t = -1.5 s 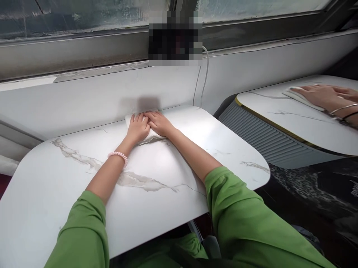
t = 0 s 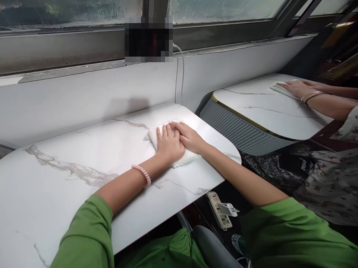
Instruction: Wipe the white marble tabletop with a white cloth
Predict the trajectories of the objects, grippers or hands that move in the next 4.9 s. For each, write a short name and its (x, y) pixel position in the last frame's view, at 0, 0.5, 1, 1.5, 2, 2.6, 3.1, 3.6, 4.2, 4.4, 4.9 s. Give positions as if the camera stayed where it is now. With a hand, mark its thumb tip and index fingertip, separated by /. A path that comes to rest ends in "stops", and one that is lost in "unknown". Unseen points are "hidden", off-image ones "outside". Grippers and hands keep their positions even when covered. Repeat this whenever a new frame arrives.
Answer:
white folded cloth: (175, 144) (157, 122) (152, 120) (190, 145) (211, 153) (185, 126) (171, 114) (171, 114) (204, 144) (212, 160) (175, 137)
left hand: (179, 139)/(175, 126) (161, 117)/(160, 111) (155, 113)/(155, 108) (198, 139)/(188, 127) (223, 149)/(213, 137) (192, 119)/(187, 112) (176, 107)/(173, 103) (177, 107)/(173, 103) (218, 143)/(210, 129) (229, 160)/(220, 141) (183, 133)/(182, 122)
right hand: (177, 134)/(166, 129) (160, 115)/(153, 112) (156, 111)/(149, 108) (194, 133)/(183, 127) (214, 142)/(202, 132) (189, 116)/(181, 112) (174, 105)/(168, 103) (175, 105)/(169, 102) (216, 138)/(203, 129) (224, 152)/(210, 141) (183, 128)/(174, 123)

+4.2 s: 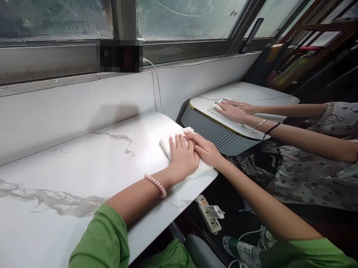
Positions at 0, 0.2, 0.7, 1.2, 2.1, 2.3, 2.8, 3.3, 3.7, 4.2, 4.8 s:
white folded cloth: (185, 153) (193, 169) (158, 148) (133, 133) (170, 183) (172, 185) (142, 160) (117, 139) (118, 140) (131, 184) (131, 211)
left hand: (196, 152)/(188, 138) (207, 168)/(198, 149) (164, 144)/(162, 133) (136, 126)/(136, 120) (180, 184)/(173, 166) (180, 184)/(174, 168) (144, 155)/(143, 142) (118, 132)/(119, 126) (119, 134)/(119, 127) (132, 180)/(130, 162) (136, 208)/(132, 182)
right hand: (194, 147)/(182, 139) (203, 160)/(189, 150) (164, 139)/(155, 134) (137, 122)/(132, 121) (174, 176)/(164, 164) (176, 178)/(165, 167) (144, 149)/(137, 142) (120, 129)/(116, 123) (121, 132)/(116, 125) (134, 174)/(125, 160) (136, 202)/(123, 181)

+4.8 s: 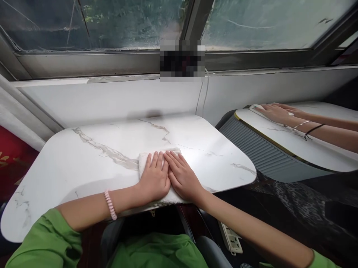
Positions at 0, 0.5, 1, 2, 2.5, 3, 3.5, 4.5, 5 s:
white folded cloth: (163, 176) (135, 136) (133, 131) (139, 195) (112, 145) (109, 134) (108, 151) (85, 171) (89, 140)
left hand: (168, 175)/(168, 158) (136, 133)/(137, 125) (135, 127)/(137, 121) (139, 190)/(141, 174) (109, 140)/(115, 133) (106, 129)/(112, 125) (105, 147)/(110, 139) (82, 167)/(88, 156) (87, 134)/(93, 130)
right hand: (169, 171)/(161, 154) (139, 131)/(136, 124) (138, 126)/(136, 119) (141, 188)/(134, 170) (112, 141)/(111, 131) (110, 130)/(108, 123) (109, 148)/(107, 137) (85, 169)/(84, 154) (90, 135)/(88, 128)

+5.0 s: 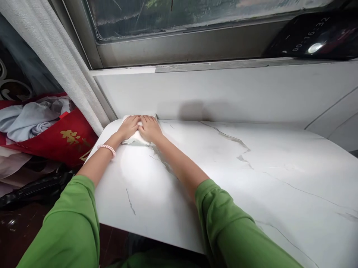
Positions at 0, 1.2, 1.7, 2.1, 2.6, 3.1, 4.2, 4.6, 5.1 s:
white folded cloth: (138, 131) (106, 209) (116, 145) (121, 129) (114, 147) (103, 192) (141, 129) (135, 162) (131, 214)
left hand: (138, 125)/(143, 121) (100, 204)/(107, 182) (117, 140)/(122, 135) (122, 125)/(126, 120) (114, 142)/(119, 135) (99, 192)/(105, 172) (141, 125)/(145, 119) (134, 159)/(139, 147) (126, 211)/(134, 188)
right hand: (141, 126)/(139, 118) (101, 209)/(99, 182) (117, 141)/(117, 130) (122, 125)/(124, 116) (116, 144)/(115, 131) (98, 187)/(97, 171) (142, 121)/(138, 120) (136, 154)/(132, 146) (125, 212)/(120, 186)

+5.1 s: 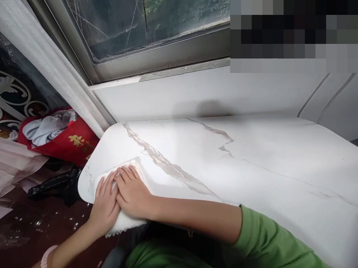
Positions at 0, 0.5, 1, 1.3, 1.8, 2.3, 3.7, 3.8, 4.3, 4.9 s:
white folded cloth: (121, 197) (146, 140) (154, 129) (153, 134) (157, 186) (170, 164) (198, 181) (201, 191) (222, 196) (216, 187)
left hand: (118, 195)/(123, 176) (145, 138)/(152, 130) (153, 125)/(158, 120) (154, 131)/(158, 125) (160, 186)/(166, 166) (174, 163)/(178, 149) (211, 184)/(206, 163) (217, 197)/(212, 172) (239, 211)/(243, 183) (240, 201)/(239, 172)
right hand: (116, 195)/(114, 176) (146, 135)/(144, 129) (156, 123)/(152, 122) (156, 129)/(152, 125) (160, 182)/(154, 167) (175, 158)/(167, 149) (204, 177)/(194, 159) (209, 188)/(200, 167) (240, 195)/(222, 171) (238, 187)/(217, 164)

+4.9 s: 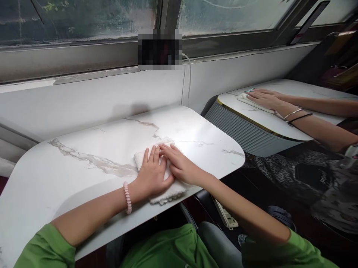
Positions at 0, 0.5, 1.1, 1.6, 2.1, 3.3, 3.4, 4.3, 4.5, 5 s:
white folded cloth: (159, 172) (149, 128) (147, 126) (178, 151) (206, 172) (165, 120) (169, 123) (207, 137) (196, 128) (177, 115)
left hand: (174, 174)/(168, 154) (153, 124)/(154, 118) (151, 120)/(152, 114) (189, 149)/(182, 135) (221, 175)/(213, 153) (172, 116)/(168, 110) (177, 120)/(173, 113) (220, 138)/(213, 125) (207, 126)/(202, 116) (185, 110)/(182, 104)
right hand: (170, 164)/(154, 153) (153, 121)/(146, 119) (151, 118)/(145, 116) (181, 144)/(174, 137) (211, 163)/(201, 152) (170, 113)/(162, 111) (175, 117)/(166, 113) (215, 132)/(203, 125) (203, 122)/(194, 117) (183, 108)/(176, 105)

